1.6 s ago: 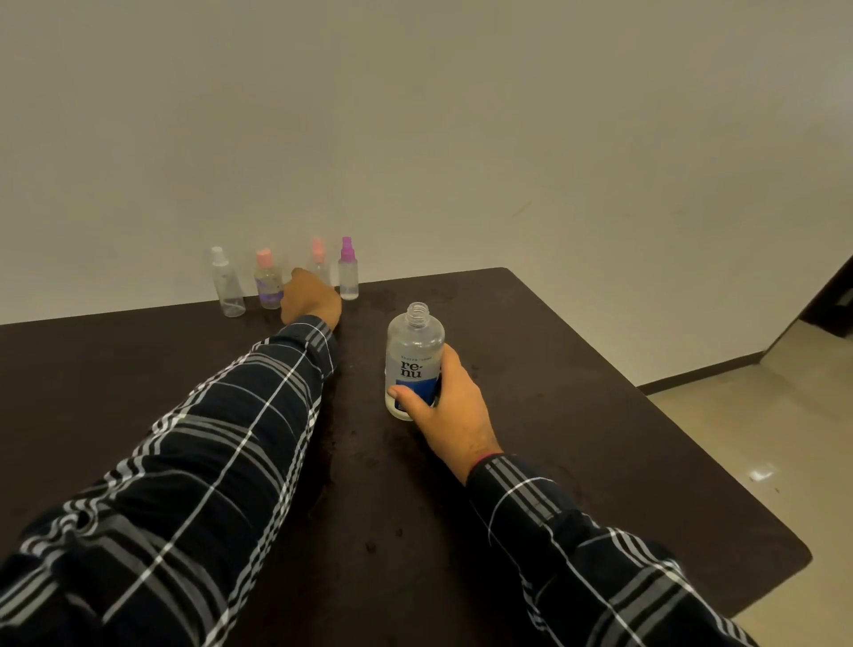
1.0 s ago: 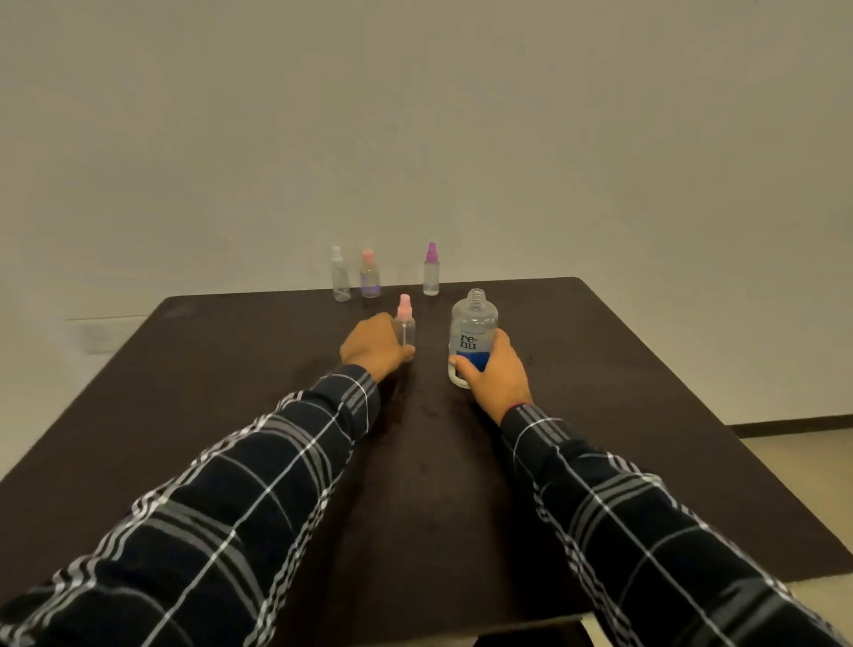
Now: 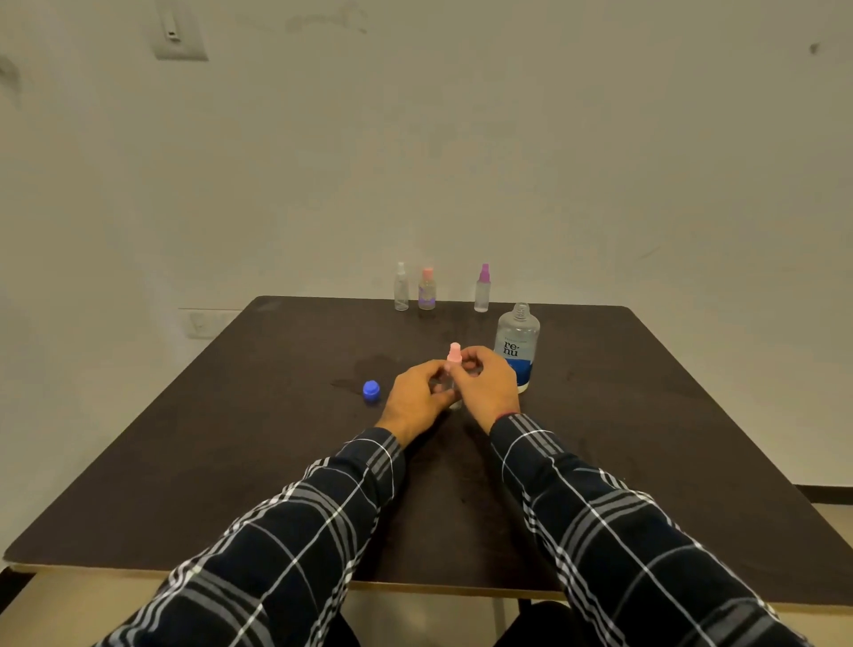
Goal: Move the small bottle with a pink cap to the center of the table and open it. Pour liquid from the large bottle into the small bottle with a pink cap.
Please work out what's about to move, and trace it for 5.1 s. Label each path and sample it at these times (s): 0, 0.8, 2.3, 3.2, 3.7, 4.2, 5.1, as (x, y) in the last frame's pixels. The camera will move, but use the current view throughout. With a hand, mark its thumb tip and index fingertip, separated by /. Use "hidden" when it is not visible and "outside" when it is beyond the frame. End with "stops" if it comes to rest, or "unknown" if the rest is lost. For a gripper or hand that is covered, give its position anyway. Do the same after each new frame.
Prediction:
small clear spray bottle with pink top: (453, 384) (451, 381) (451, 380) (444, 372) (434, 368) stops
pink spray cap with tube: (454, 355) (453, 355) (453, 353) (461, 322) (467, 355) (428, 408) (428, 408)
left hand: (460, 391)/(458, 370) (458, 389)/(455, 365) (458, 388)/(455, 367) (450, 383)/(442, 359) (441, 380)/(434, 358) stops
right hand: (451, 362)/(457, 356) (461, 364)/(456, 347) (455, 361)/(457, 342) (459, 324)/(461, 316) (469, 356)/(467, 346) (482, 376)/(481, 376) (489, 360)/(511, 317)

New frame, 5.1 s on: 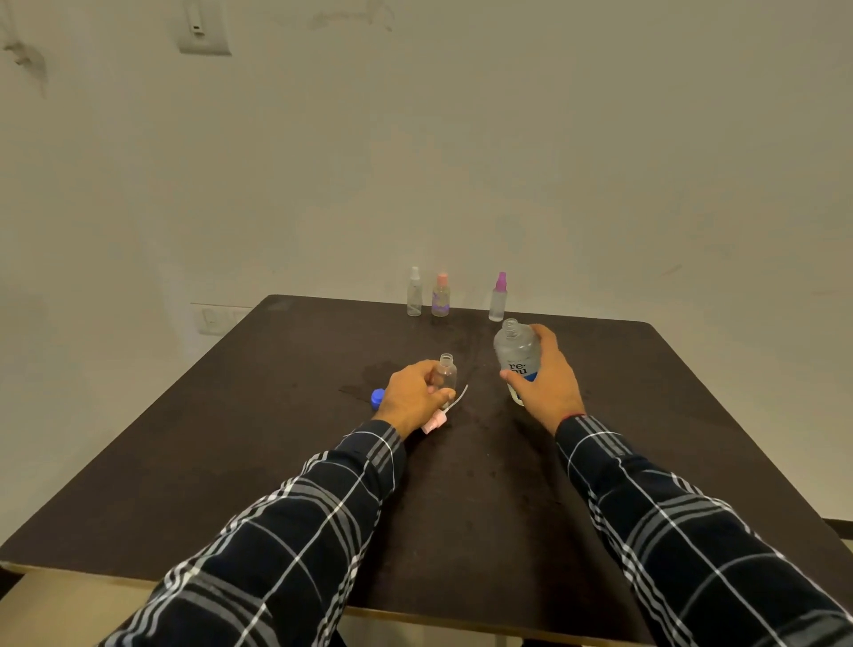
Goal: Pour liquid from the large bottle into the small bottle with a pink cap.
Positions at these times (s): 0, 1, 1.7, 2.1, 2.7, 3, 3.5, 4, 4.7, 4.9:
large clear renu bottle with blue label: (520, 360) (488, 358) (489, 352) stops
right hand: (502, 375)/(527, 330) (483, 379)/(481, 331) (493, 370)/(478, 325) stops

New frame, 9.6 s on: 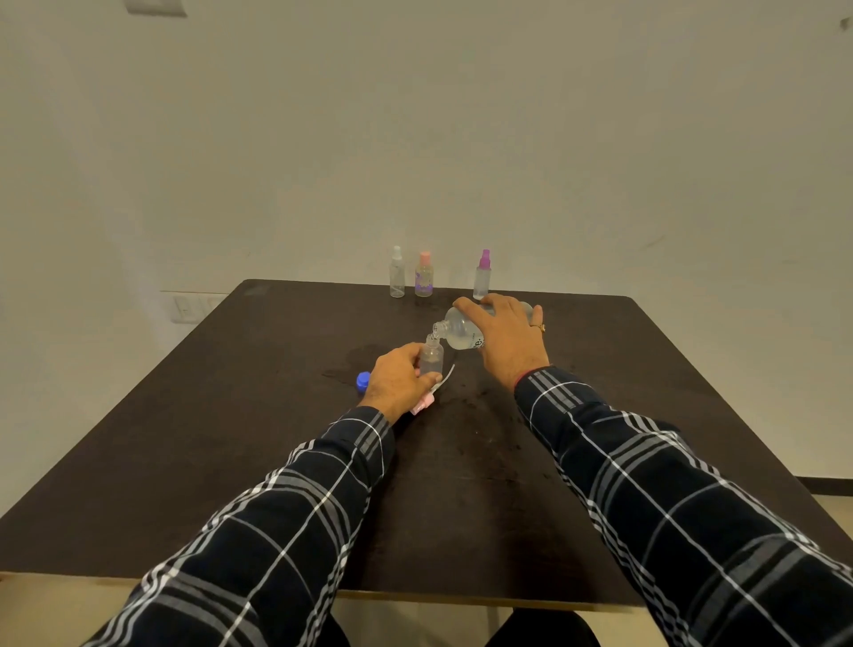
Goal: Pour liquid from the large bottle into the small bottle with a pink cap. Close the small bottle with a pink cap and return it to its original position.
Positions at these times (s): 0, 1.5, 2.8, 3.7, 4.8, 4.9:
large clear renu bottle with blue label: (477, 326) (475, 326) (505, 340) (504, 332) stops
pink spray cap with tube: (424, 403) (424, 403) (424, 403) (424, 403) (451, 368) (454, 365)
right hand: (486, 343)/(459, 301) (484, 345)/(458, 302) (487, 340)/(538, 308) (397, 414)/(431, 391) (420, 404)/(453, 384) (434, 401)/(460, 381)

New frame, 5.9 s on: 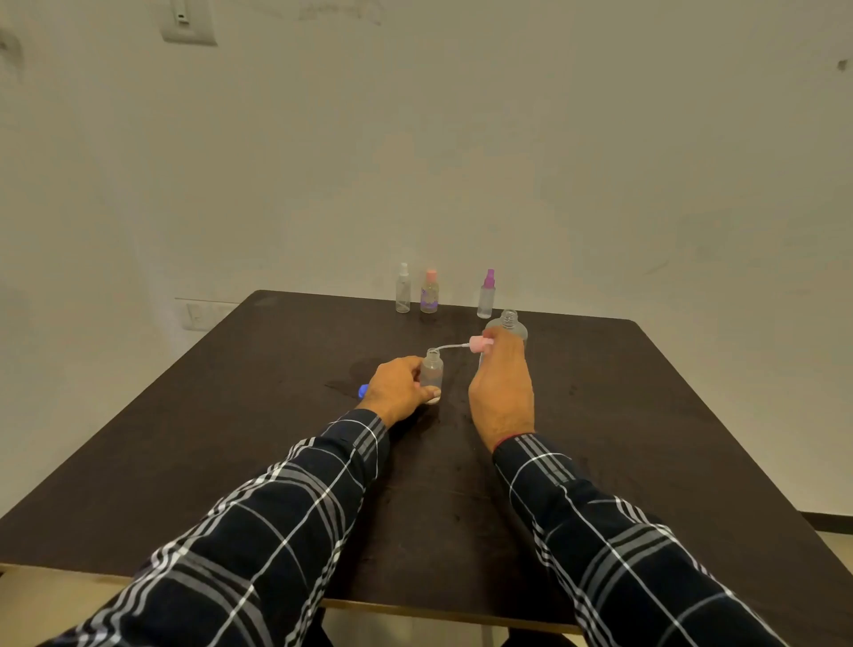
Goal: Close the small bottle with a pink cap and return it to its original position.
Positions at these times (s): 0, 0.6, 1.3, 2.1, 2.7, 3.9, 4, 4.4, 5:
large clear renu bottle with blue label: (508, 334) (508, 334) (508, 334) (508, 334) (501, 355) (506, 333) stops
small clear spray bottle with pink top: (431, 375) (430, 376) (430, 378) (430, 377) (432, 376) (457, 302) stops
pink spray cap with tube: (480, 344) (435, 348) (433, 347) (433, 348) (433, 349) (460, 283) stops
left hand: (437, 391)/(427, 368) (438, 391)/(431, 375) (438, 387)/(430, 375) (437, 390)/(428, 371) (439, 391)/(428, 369) (463, 313)/(454, 299) (465, 312)/(455, 298) (463, 306)/(453, 294) (450, 294)/(440, 286)
right hand: (484, 357)/(482, 333) (437, 347)/(430, 334) (422, 354)/(436, 346) (429, 351)/(435, 344) (485, 358)/(534, 330) (478, 353)/(510, 331) stops

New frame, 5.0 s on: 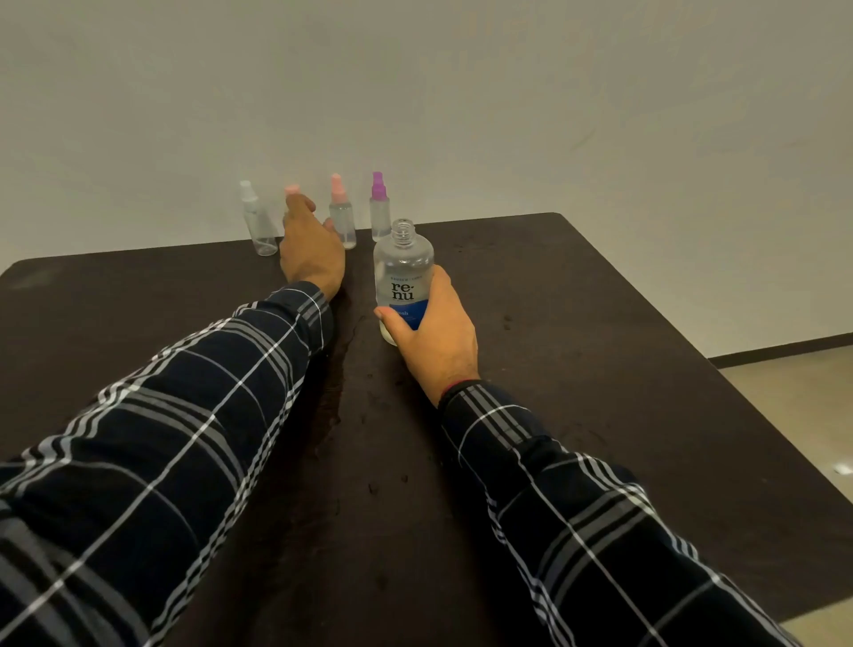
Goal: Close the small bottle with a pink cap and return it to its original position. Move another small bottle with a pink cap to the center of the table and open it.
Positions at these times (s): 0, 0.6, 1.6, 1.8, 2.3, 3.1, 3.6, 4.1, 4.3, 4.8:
small pink-capped bottle with purple label: (292, 195) (296, 209) (310, 261) (295, 306) (305, 364) (302, 355) stops
left hand: (326, 218)/(309, 208) (296, 207)/(271, 206) (326, 267)/(302, 266) (313, 312)/(286, 303) (322, 369)/(299, 341) stops
right hand: (379, 309)/(417, 269) (378, 308)/(417, 269) (377, 311)/(415, 275) (378, 325)/(437, 277) (322, 351)/(329, 325) (290, 334)/(317, 295) (283, 336)/(323, 285) (291, 337)/(312, 303) (309, 330)/(306, 302) (297, 330)/(303, 308)

